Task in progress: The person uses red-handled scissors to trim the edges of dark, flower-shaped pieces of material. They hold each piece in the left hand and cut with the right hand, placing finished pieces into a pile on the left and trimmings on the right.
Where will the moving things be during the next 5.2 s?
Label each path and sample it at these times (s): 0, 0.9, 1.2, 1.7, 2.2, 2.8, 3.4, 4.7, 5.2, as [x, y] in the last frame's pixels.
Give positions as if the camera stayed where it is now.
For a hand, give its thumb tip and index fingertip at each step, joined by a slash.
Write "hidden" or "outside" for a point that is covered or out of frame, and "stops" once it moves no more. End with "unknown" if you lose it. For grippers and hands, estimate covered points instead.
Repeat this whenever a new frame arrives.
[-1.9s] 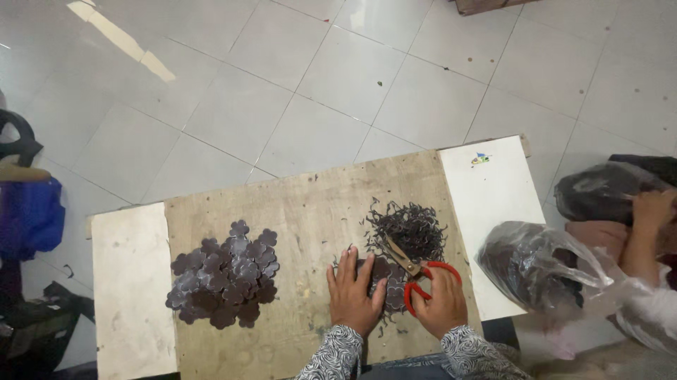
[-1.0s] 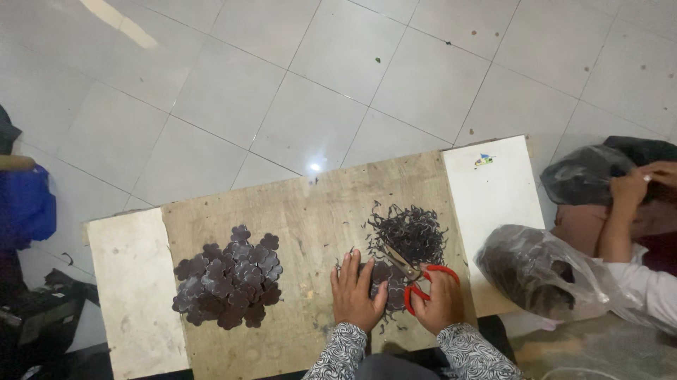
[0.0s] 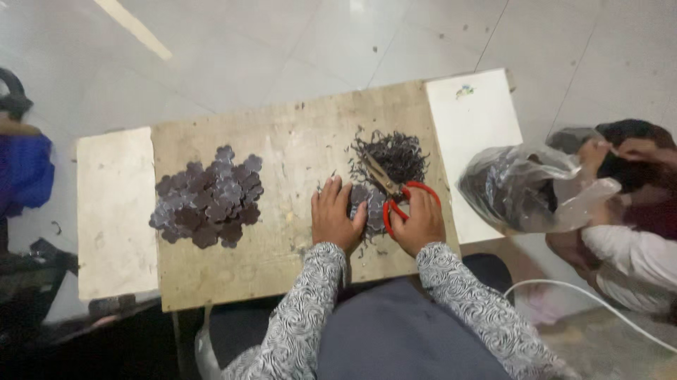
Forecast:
red-handled scissors: [396, 193] [406, 173] [405, 167] [414, 165] [408, 159] [402, 153] [400, 152] [415, 144] [413, 139]
dark flower-shaped piece: hidden [355, 170] [355, 170] [355, 170] [355, 170] [355, 170] [355, 170] [355, 170] [344, 155]
left hand: [362, 207]/[348, 185] [361, 192]/[344, 170] [364, 190]/[346, 169] [370, 176]/[351, 158] [371, 174]/[352, 157] [362, 173]/[344, 157] [361, 172]/[341, 156] [360, 171]/[343, 157] [358, 177]/[345, 154]
right hand: [395, 210]/[408, 189] [399, 191]/[418, 169] [398, 186]/[418, 165] [404, 182]/[426, 162] [400, 179]/[422, 156] [393, 173]/[417, 149] [391, 174]/[416, 149] [402, 163]/[427, 139] [399, 159]/[422, 138]

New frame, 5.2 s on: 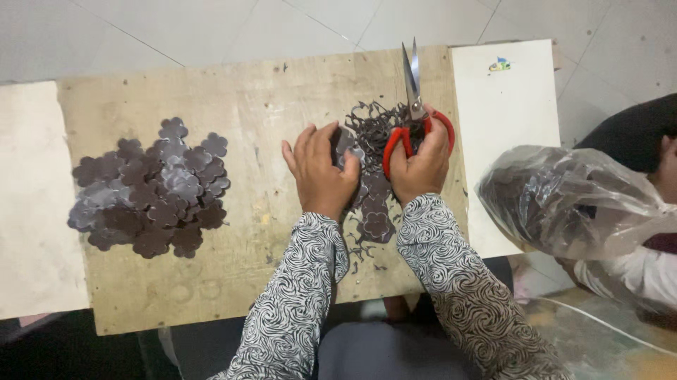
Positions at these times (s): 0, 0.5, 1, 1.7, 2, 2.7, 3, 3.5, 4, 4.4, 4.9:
red-handled scissors: [418, 113] [427, 117] [423, 154] [393, 141] [393, 139] [389, 136] [385, 132] [387, 130] [392, 131] stops
dark flower-shaped piece: [345, 142] [338, 131] [350, 231] [332, 166] [345, 157] [324, 181] [316, 170] [316, 155] [319, 154] [317, 149] [326, 150]
left hand: [349, 155]/[334, 126] [347, 132]/[330, 114] [345, 206]/[341, 198] [325, 159]/[318, 151] [340, 153]/[333, 142] [320, 179]/[311, 167] [312, 168]/[300, 150] [312, 157]/[299, 137] [316, 163]/[300, 138] [317, 159]/[301, 134] [335, 163]/[316, 142]
right hand: [399, 136]/[430, 113] [402, 128]/[434, 108] [402, 163]/[431, 141] [383, 163]/[411, 137] [382, 162]/[410, 136] [379, 159]/[406, 135] [377, 155]/[402, 134] [379, 155]/[405, 132] [384, 155]/[410, 133] stops

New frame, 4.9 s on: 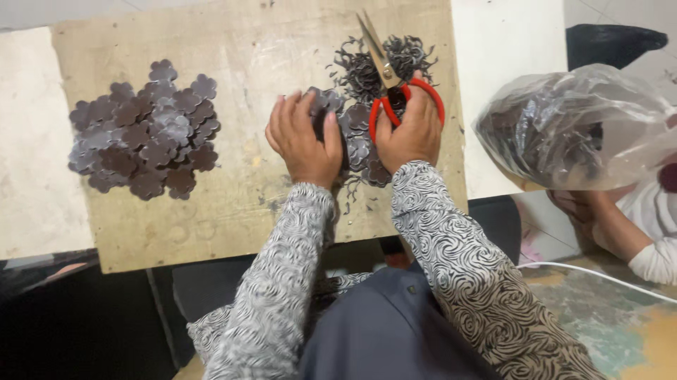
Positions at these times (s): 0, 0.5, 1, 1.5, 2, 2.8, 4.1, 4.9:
red-handled scissors: [392, 83] [385, 87] [377, 90] [378, 90] [376, 91] [378, 90] [389, 95] [385, 87]
left hand: [332, 115]/[311, 93] [436, 195]/[435, 189] [423, 206]/[423, 190] [430, 205]/[433, 178] [424, 215]/[430, 188] [422, 211]/[426, 182] [339, 115]/[319, 99] [337, 112]/[316, 92]
right hand: [385, 111]/[412, 83] [377, 112]/[406, 83] [374, 117]/[399, 87] [374, 117]/[397, 88] [371, 117]/[395, 89] [375, 117]/[398, 88] [385, 120]/[407, 90] [379, 114]/[403, 87]

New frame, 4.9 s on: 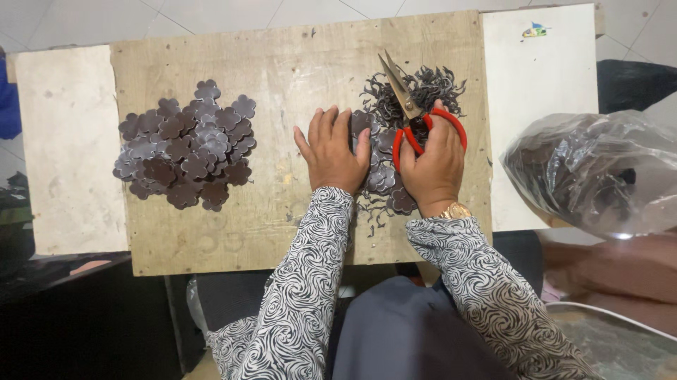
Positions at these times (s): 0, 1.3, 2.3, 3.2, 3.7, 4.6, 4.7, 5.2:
red-handled scissors: [414, 113] [406, 113] [409, 111] [410, 111] [409, 110] [429, 150] [428, 151] [412, 154]
dark flower-shaped piece: [361, 122] [361, 122] [361, 122] [358, 124] [356, 123] [329, 155] [330, 161] [368, 245]
left hand: [365, 133]/[346, 113] [359, 132]/[339, 111] [362, 129]/[342, 106] [363, 129]/[348, 110] [360, 127]/[347, 111] [329, 142]/[322, 131] [332, 149]/[324, 137] [364, 205]/[362, 182]
right hand: [406, 138]/[431, 113] [399, 137]/[423, 114] [403, 134]/[427, 110] [405, 136]/[430, 109] [403, 134]/[426, 113] [414, 166]/[433, 148] [414, 175]/[430, 161] [412, 179]/[429, 152]

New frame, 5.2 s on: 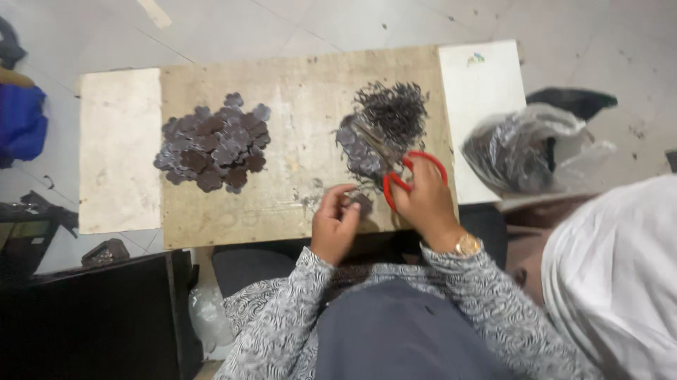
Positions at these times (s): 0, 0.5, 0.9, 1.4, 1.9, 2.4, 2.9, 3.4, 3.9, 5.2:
red-handled scissors: [394, 161] [350, 152] [348, 155] [408, 185] [391, 236] stops
left hand: [356, 205]/[353, 186] [414, 268]/[443, 232] [412, 267]/[436, 230] [355, 200]/[356, 178] [361, 198]/[354, 183] [360, 201]/[349, 192] [363, 204]/[350, 194] [363, 204]/[350, 194] [362, 205]/[351, 196] [367, 208]/[354, 190]
right hand: [395, 181]/[407, 159] [376, 167]/[370, 141] [374, 168]/[369, 150] [394, 203]/[393, 188] [393, 265]/[371, 237] [401, 260]/[371, 236] [403, 262]/[374, 242] [403, 256]/[378, 251] [404, 260]/[374, 248] [400, 254]/[377, 254]

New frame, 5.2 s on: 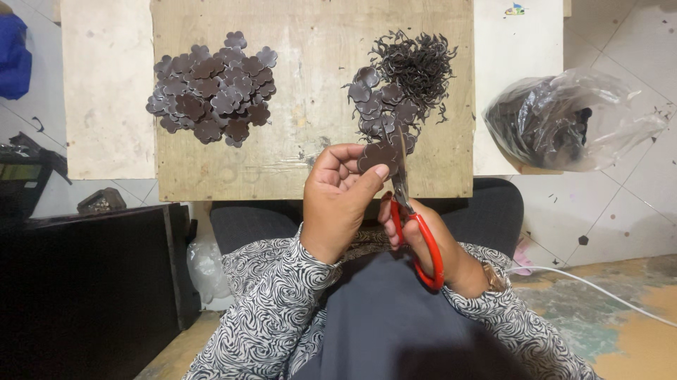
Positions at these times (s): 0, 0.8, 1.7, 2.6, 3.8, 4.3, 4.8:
right hand: [410, 222]/[383, 221] [405, 226]/[392, 231] [396, 226]/[396, 235] [398, 229]/[390, 233] stops

